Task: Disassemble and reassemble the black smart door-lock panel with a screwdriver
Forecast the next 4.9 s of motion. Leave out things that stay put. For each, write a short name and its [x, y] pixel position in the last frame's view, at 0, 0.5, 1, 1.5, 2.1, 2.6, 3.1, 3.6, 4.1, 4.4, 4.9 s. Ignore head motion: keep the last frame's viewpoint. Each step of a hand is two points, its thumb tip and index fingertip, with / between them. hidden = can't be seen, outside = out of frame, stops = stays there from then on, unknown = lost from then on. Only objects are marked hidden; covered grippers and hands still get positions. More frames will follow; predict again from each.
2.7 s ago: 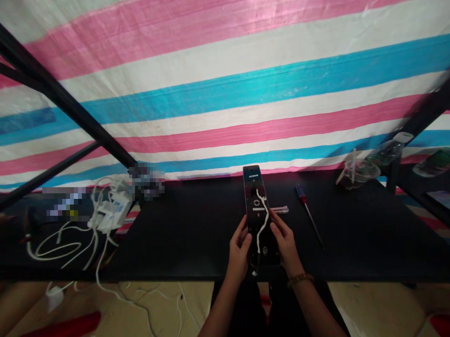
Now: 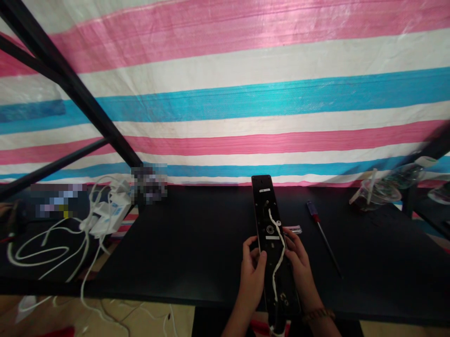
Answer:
screwdriver with purple and red handle: [319, 227] [319, 227] [319, 227] [319, 227] [319, 227] [319, 227] [319, 227] [320, 226] [323, 195] [286, 200] [269, 213]
right hand: [283, 248]/[283, 230] [283, 250]/[283, 231] [283, 249]/[283, 231] [284, 249]/[283, 231] [284, 248]/[283, 231] [284, 249]/[283, 231] [283, 248]/[282, 231] [321, 238]/[328, 240] [304, 209]/[301, 212] [270, 212]/[267, 215] [260, 221]/[259, 225]

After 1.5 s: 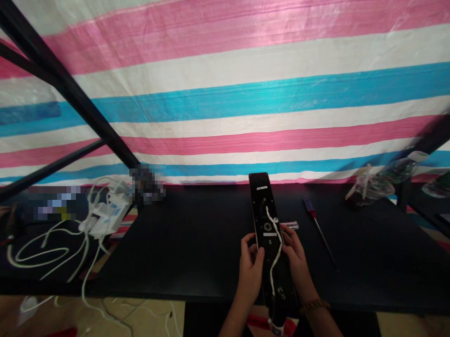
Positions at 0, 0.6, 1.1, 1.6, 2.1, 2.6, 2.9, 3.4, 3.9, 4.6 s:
screwdriver with purple and red handle: [316, 222] [316, 222] [316, 222] [316, 222] [316, 222] [318, 191] [282, 197] [266, 210] [264, 203] [268, 204]
left hand: [262, 246]/[257, 237] [263, 245]/[257, 237] [263, 247]/[256, 231] [262, 247]/[262, 232] [262, 246]/[261, 232] [263, 245]/[257, 228] [264, 245]/[257, 228] [264, 246]/[257, 229] [264, 248]/[258, 230] [259, 231]/[253, 216]
right hand: [281, 244]/[280, 227] [281, 243]/[280, 227] [280, 244]/[280, 228] [280, 243]/[279, 227] [318, 233]/[325, 235] [299, 205]/[297, 208] [267, 208]/[264, 212] [256, 217]/[256, 221] [257, 215]/[252, 219] [255, 213]/[255, 212]

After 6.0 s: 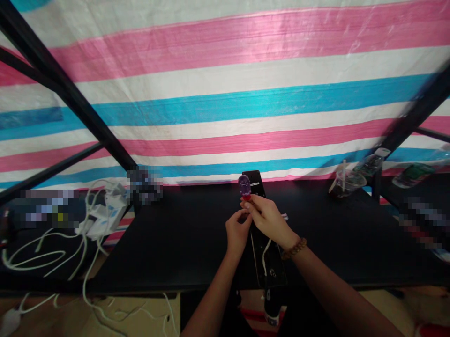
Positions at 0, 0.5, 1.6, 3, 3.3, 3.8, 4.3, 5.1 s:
black smart door-lock panel: [262, 238] [262, 238] [262, 238] [262, 238] [262, 238] [262, 238] [262, 238] [271, 225]
screwdriver with purple and red handle: [246, 195] [251, 197] [255, 196] [268, 194] [275, 194] [294, 192] [310, 199] [318, 205]
black lock back cover plate: [262, 238] [262, 238] [262, 238] [262, 238] [262, 238] [262, 238] [262, 238] [271, 225]
left hand: [252, 214]/[253, 211] [252, 214]/[253, 211] [253, 214]/[253, 211] [251, 211]/[251, 213] [251, 210]/[251, 214] [250, 209]/[247, 211] [246, 222]/[245, 219] [267, 235]/[258, 218]
right hand: [245, 205]/[240, 204] [245, 205]/[245, 204] [248, 202]/[245, 201] [263, 198]/[251, 199] [269, 198]/[258, 200] [286, 195]/[276, 197] [301, 202]/[292, 201] [309, 208]/[302, 208]

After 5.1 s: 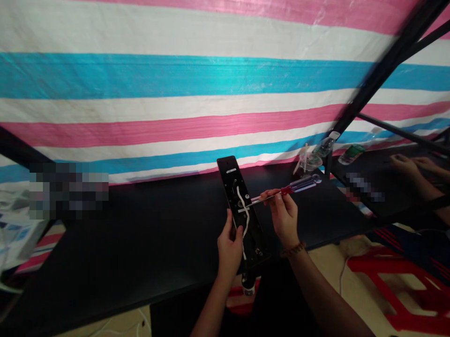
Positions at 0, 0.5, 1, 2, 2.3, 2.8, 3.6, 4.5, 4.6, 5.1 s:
black smart door-lock panel: [243, 214] [249, 211] [249, 211] [249, 211] [249, 211] [247, 214] [236, 224] stops
screwdriver with purple and red handle: [285, 191] [297, 195] [306, 196] [265, 136] [259, 137] [258, 131] [236, 136] [241, 140] [241, 140] [233, 139]
black lock back cover plate: [243, 214] [249, 211] [249, 211] [249, 211] [249, 211] [247, 214] [236, 224] stops
left hand: [239, 226]/[229, 209] [229, 215]/[230, 207] [223, 207]/[225, 207] [228, 220]/[222, 212] [245, 219]/[235, 209] [244, 225]/[234, 213] [229, 240]/[224, 223] [232, 164]/[235, 162] [231, 164]/[234, 161] [229, 164]/[231, 162]
right hand: [277, 194]/[270, 195] [288, 196]/[281, 198] [296, 198]/[288, 199] [259, 136]/[251, 143] [253, 137]/[246, 143] [252, 130]/[248, 140] [232, 141]/[228, 145] [233, 144]/[235, 146] [233, 145]/[233, 144] [226, 142]/[229, 147]

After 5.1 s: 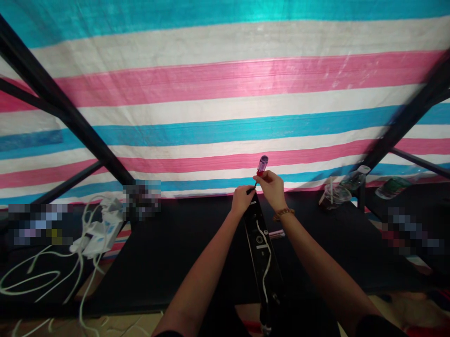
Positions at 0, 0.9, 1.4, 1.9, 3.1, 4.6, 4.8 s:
screwdriver with purple and red handle: [260, 172] [259, 172] [259, 171] [283, 174] [300, 219] [308, 219] [308, 219]
black lock back cover plate: [262, 248] [262, 248] [262, 248] [262, 248] [262, 248] hidden [333, 232]
left hand: [255, 190]/[257, 188] [255, 190]/[257, 188] [255, 190]/[257, 188] [255, 188]/[256, 189] [209, 237]/[210, 236] [247, 240]/[248, 234] [259, 241]/[259, 233]
right hand: [255, 175]/[257, 178] [254, 176]/[253, 177] [257, 175]/[252, 176] [276, 177]/[270, 178] [295, 220]/[297, 216] unknown

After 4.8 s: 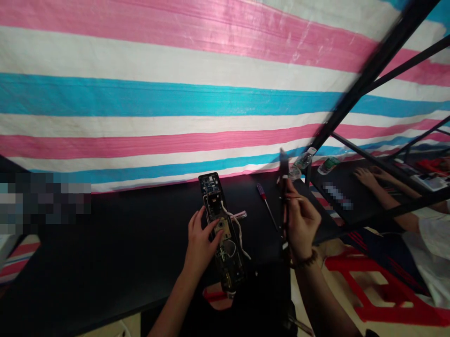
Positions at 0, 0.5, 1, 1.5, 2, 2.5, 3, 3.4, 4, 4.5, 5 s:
black lock back cover plate: [285, 211] [259, 224] [262, 223] [257, 212] stops
small brass-coloured metal plate: [222, 227] [208, 233] [199, 242] [198, 243] [198, 243] [198, 243] [198, 243] [198, 243] [198, 243] hidden hidden
left hand: [219, 229]/[220, 221] [201, 232]/[201, 226] [193, 239]/[192, 233] [205, 199]/[205, 195] [207, 195]/[207, 199] [206, 195]/[206, 199] [205, 197]/[207, 200] [206, 197]/[207, 200] [191, 204]/[185, 199] [212, 216]/[211, 209] [213, 217]/[213, 215]
right hand: [289, 201]/[283, 199] [248, 196]/[244, 197] [247, 195]/[244, 190] [223, 221]/[221, 218] [237, 201]/[238, 202] [217, 196]/[218, 194] [218, 194]/[216, 192] [218, 196]/[213, 194] [219, 198]/[214, 195] [221, 195]/[217, 194] [225, 189]/[222, 189]

